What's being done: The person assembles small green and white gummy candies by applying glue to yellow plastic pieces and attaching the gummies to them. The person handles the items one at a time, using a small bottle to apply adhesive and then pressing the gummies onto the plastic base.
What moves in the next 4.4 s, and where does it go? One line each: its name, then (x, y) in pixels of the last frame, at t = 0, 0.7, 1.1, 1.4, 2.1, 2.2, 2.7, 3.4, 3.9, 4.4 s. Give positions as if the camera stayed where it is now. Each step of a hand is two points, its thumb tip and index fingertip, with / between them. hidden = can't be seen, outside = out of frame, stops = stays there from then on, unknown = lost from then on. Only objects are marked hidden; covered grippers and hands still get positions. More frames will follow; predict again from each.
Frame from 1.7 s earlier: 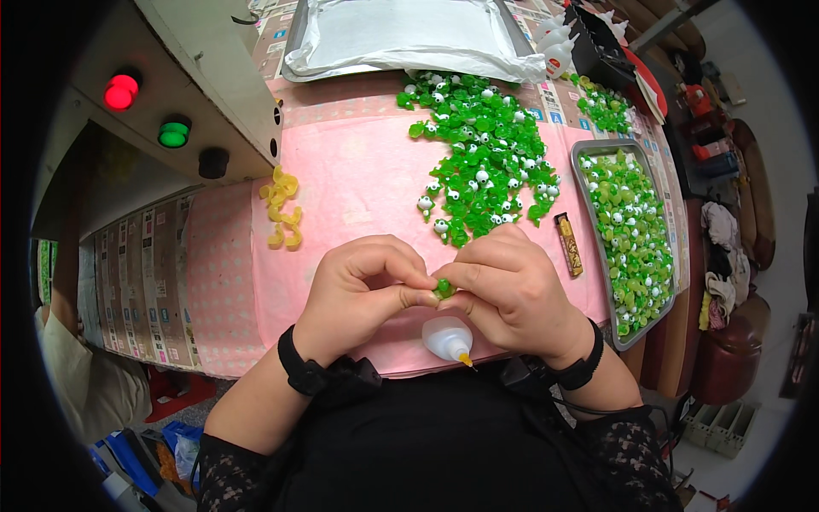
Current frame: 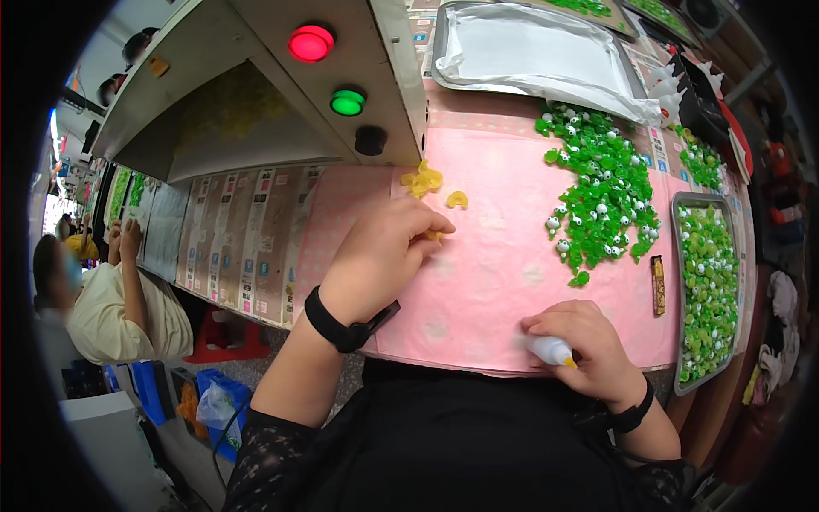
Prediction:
white glue bottle with yellow nozzle: (550, 349) (597, 323) (597, 304) (635, 300) (610, 331) (610, 330) (619, 329) (611, 325) (608, 326) (537, 349)
yellow plastic shell piece: (435, 237) (473, 262) (500, 284) (521, 301) (516, 305) (516, 305) (516, 309) (517, 313) (507, 294) (507, 279)
left hand: (430, 245)/(440, 231) (464, 259)/(483, 247) (510, 307)/(522, 300) (504, 297)/(527, 276) (496, 302)/(522, 283) (497, 301)/(522, 284) (497, 300)/(526, 288) (503, 294)/(530, 298) (485, 286)/(514, 271) (487, 267)/(512, 257)
right hand: (545, 359)/(543, 326) (577, 333)/(579, 296) (578, 323)/(599, 280) (622, 322)/(643, 292) (576, 348)/(614, 310) (576, 346)/(613, 310) (588, 340)/(624, 310) (587, 337)/(617, 306) (587, 346)/(607, 304) (590, 304)/(598, 281)

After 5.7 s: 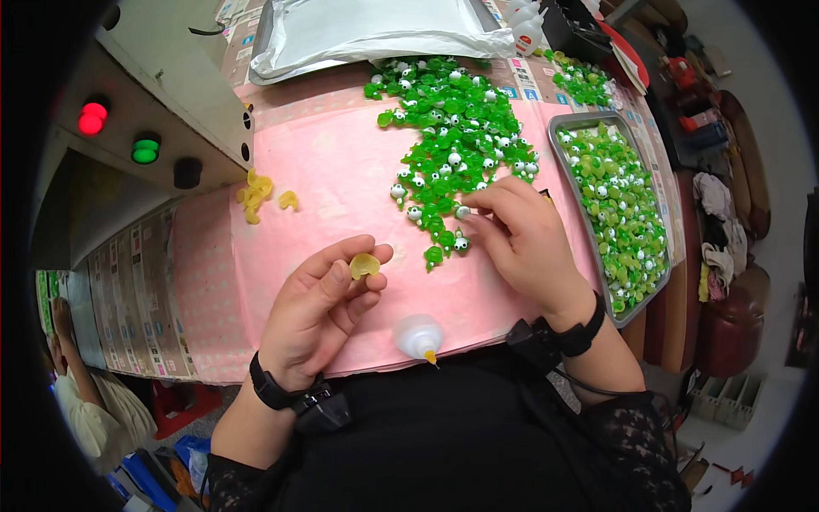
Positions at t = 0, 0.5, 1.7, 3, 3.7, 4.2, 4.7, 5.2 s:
yellow plastic shell piece: hidden (370, 263) (389, 266) (405, 297) (400, 276) (406, 287) (394, 288) (393, 261)
green and white gummy figure: (463, 212) (461, 218) (394, 262) (405, 289) (400, 268) (406, 280) (394, 281) (390, 254)
right hand: (475, 222)/(478, 208) (469, 225)/(462, 207) (415, 273)/(392, 244) (415, 304)/(412, 287) (400, 300)/(403, 267) (405, 298)/(407, 277) (387, 312)/(408, 283) (387, 281)/(405, 258)

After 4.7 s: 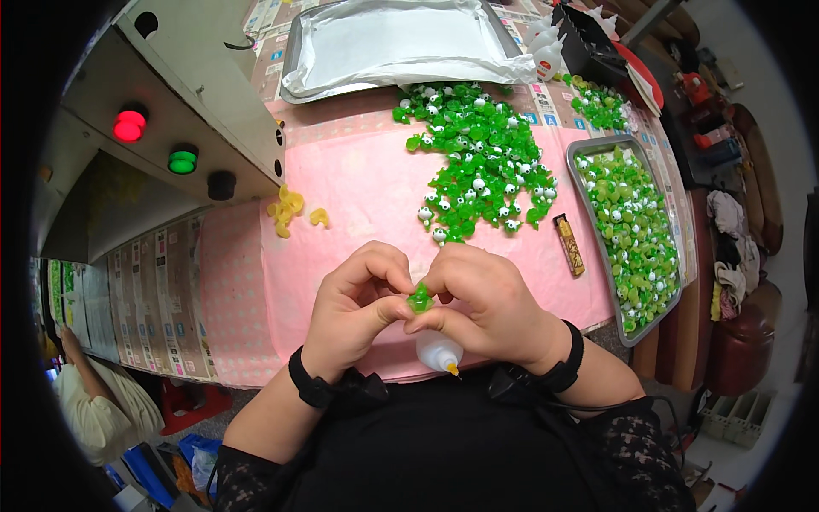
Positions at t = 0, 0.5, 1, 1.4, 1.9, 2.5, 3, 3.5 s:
yellow plastic shell piece: (420, 305) (419, 279) (416, 251) (416, 257) (410, 251) (415, 249) stops
green and white gummy figure: (420, 298) (417, 273) (416, 245) (416, 253) (410, 247) (415, 245) stops
left hand: (415, 308)/(406, 288) (412, 277)/(397, 272) (410, 245)/(394, 243) (408, 252)/(391, 248) (389, 238)/(389, 245) (394, 235)/(395, 242) (390, 232)/(395, 234) (388, 231)/(396, 235)
right hand: (412, 326)/(432, 300) (413, 298)/(431, 277) (415, 266)/(432, 244) (414, 273)/(428, 247) (410, 268)/(423, 242) (415, 266)/(426, 240) (404, 270)/(422, 235) (407, 263)/(417, 231)

